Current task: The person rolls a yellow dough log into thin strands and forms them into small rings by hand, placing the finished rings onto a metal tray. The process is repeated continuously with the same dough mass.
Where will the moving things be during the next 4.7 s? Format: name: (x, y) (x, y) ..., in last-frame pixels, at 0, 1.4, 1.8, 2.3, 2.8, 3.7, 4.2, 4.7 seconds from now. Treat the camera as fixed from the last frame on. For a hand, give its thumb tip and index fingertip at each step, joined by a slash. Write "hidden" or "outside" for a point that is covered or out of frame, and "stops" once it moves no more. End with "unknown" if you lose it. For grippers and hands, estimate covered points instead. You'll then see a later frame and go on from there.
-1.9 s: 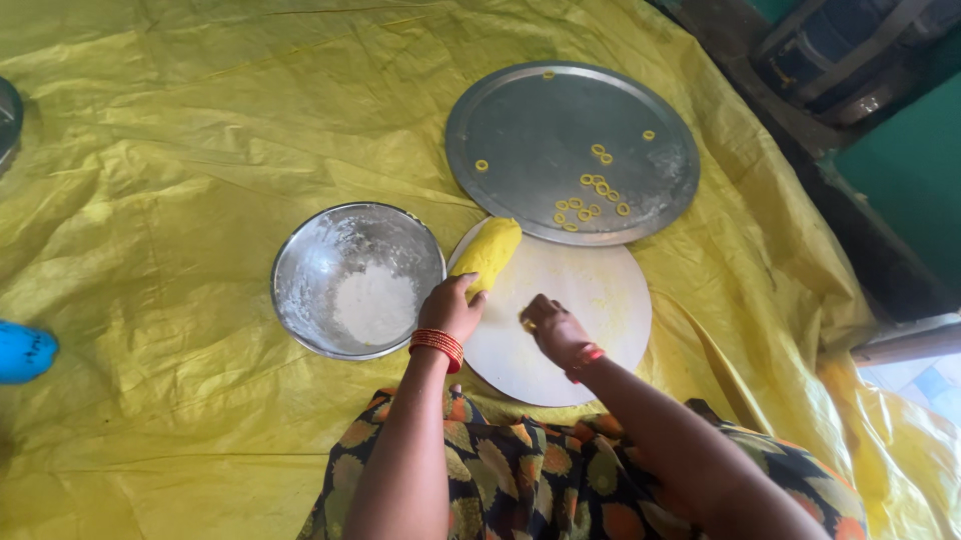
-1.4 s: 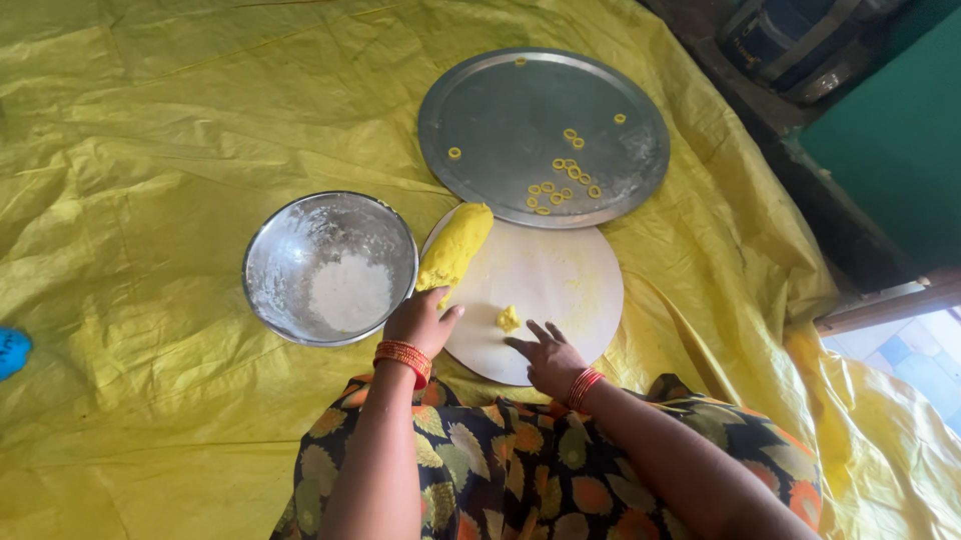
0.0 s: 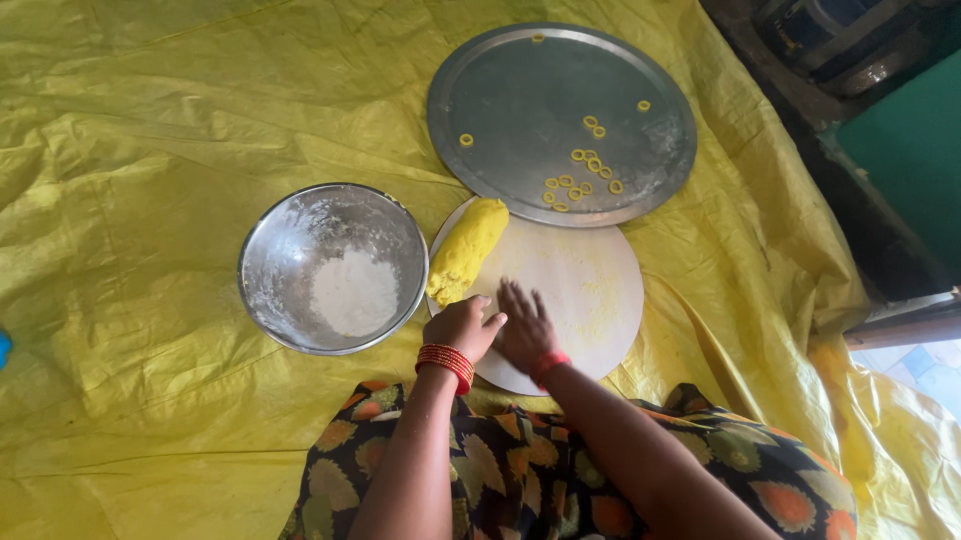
small piece of yellow dough: hidden (533, 342) (553, 303) (551, 313) (538, 309) (579, 293) (571, 299) (564, 305)
small lump of yellow dough: hidden hidden hidden hidden hidden (497, 285) (476, 301) (453, 300)
left hand: (504, 316)/(485, 301) (498, 321)/(480, 306) (497, 326)/(476, 311) (517, 342)/(498, 329) (535, 311)/(532, 307) (495, 285)/(494, 279) (472, 297)/(458, 293) (454, 305)/(443, 296)
right hand: (490, 335)/(504, 287) (556, 345)/(537, 314) (581, 311)/(574, 292) (552, 331)/(555, 301) (544, 329)/(542, 302) (586, 294)/(579, 281) (567, 307)/(564, 290) (563, 310)/(556, 294)

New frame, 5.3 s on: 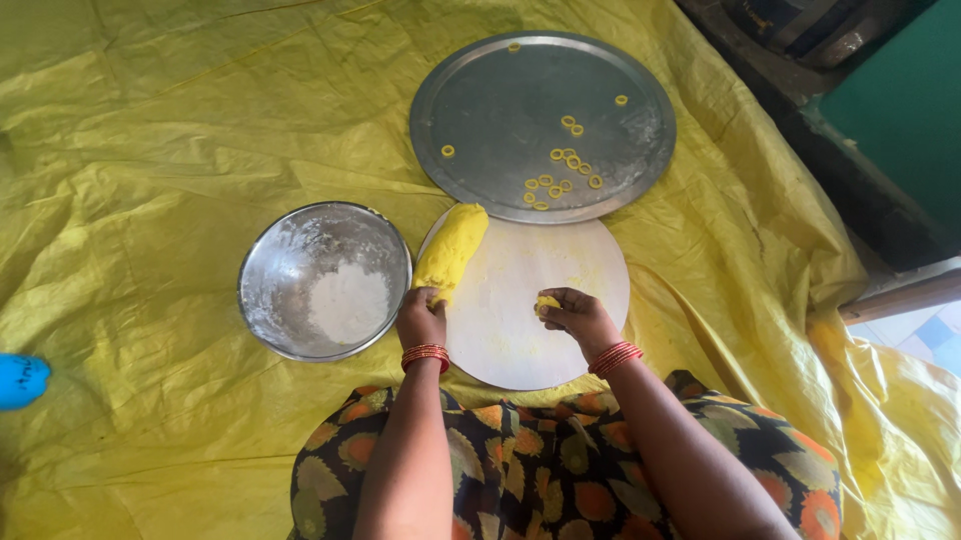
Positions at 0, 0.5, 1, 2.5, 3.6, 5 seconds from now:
small piece of yellow dough: (547, 303) (546, 303) (556, 302) (543, 327) (555, 319) (554, 317)
left hand: (443, 297)/(434, 288) (455, 309)/(432, 296) (480, 327)/(448, 296) (550, 338)/(544, 313) (427, 289)/(418, 292) (449, 311)/(423, 277)
right hand: (545, 309)/(541, 296) (543, 307)/(540, 296) (551, 307)/(548, 289) (557, 321)/(547, 316) (566, 307)/(554, 309) (566, 303)/(553, 306)

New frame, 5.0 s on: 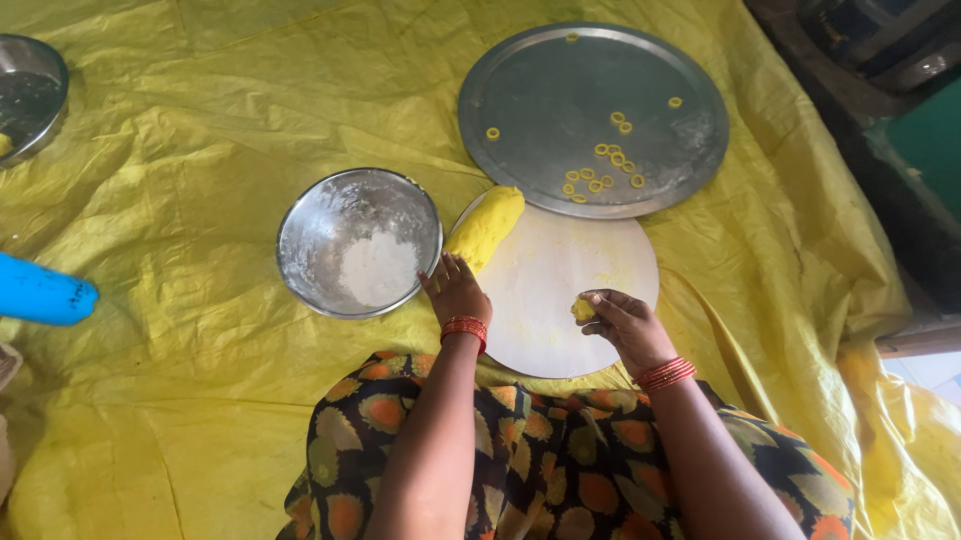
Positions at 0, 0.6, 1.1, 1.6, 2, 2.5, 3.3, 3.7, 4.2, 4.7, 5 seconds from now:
small piece of yellow dough: (583, 309) (583, 299) (522, 323) (583, 312) (588, 317) (593, 322) (568, 327) (522, 342) (547, 323) (568, 307) (568, 307)
left hand: (476, 292)/(455, 255) (541, 306)/(525, 271) (505, 267)/(516, 258) (559, 312)/(564, 285) (488, 281)/(492, 257) (558, 336)/(590, 314) (540, 317)/(575, 285) (465, 281)/(498, 257) (498, 275)/(483, 265) (530, 284)/(500, 256) (565, 350)/(544, 307)
right hand: (596, 297)/(583, 298) (593, 306)/(586, 292) (534, 360)/(531, 320) (584, 312)/(581, 274) (526, 390)/(526, 325) (594, 302)/(595, 263) (579, 328)/(581, 278) (533, 361)/(524, 335) (581, 323)/(564, 307) (589, 294)/(592, 292) (605, 297)/(620, 301)

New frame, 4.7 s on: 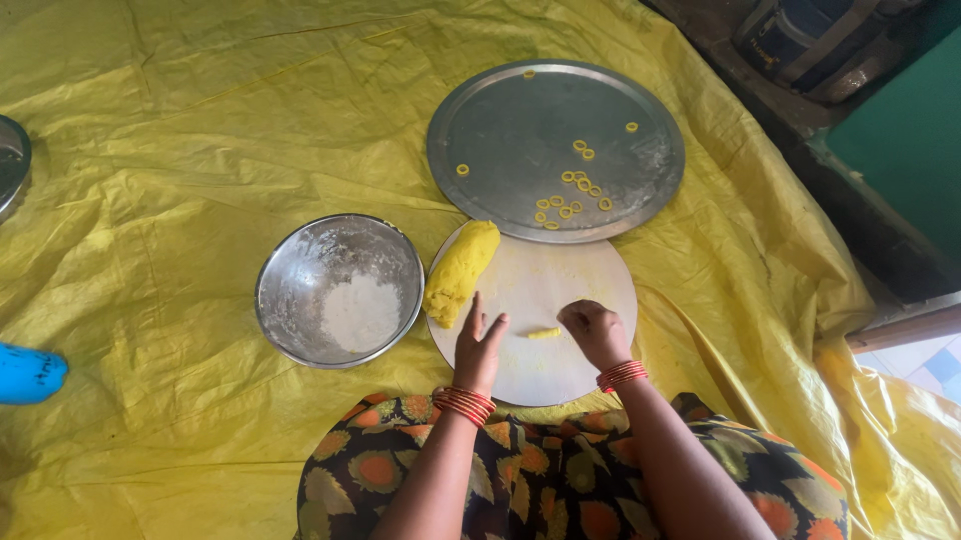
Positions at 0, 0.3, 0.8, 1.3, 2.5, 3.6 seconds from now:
small piece of yellow dough: (542, 333) (542, 333) (542, 333) (542, 324) hidden (564, 339)
left hand: (506, 314)/(475, 289) (546, 375)/(522, 335) (519, 383)/(504, 349) (523, 370)/(511, 365) (518, 376)/(510, 357) (308, 534)/(307, 524)
right hand: (563, 318)/(566, 315) (579, 319)/(593, 322) (571, 339)/(555, 314) (525, 365)/(547, 318) (513, 320)/(527, 278) (604, 388)/(609, 388)

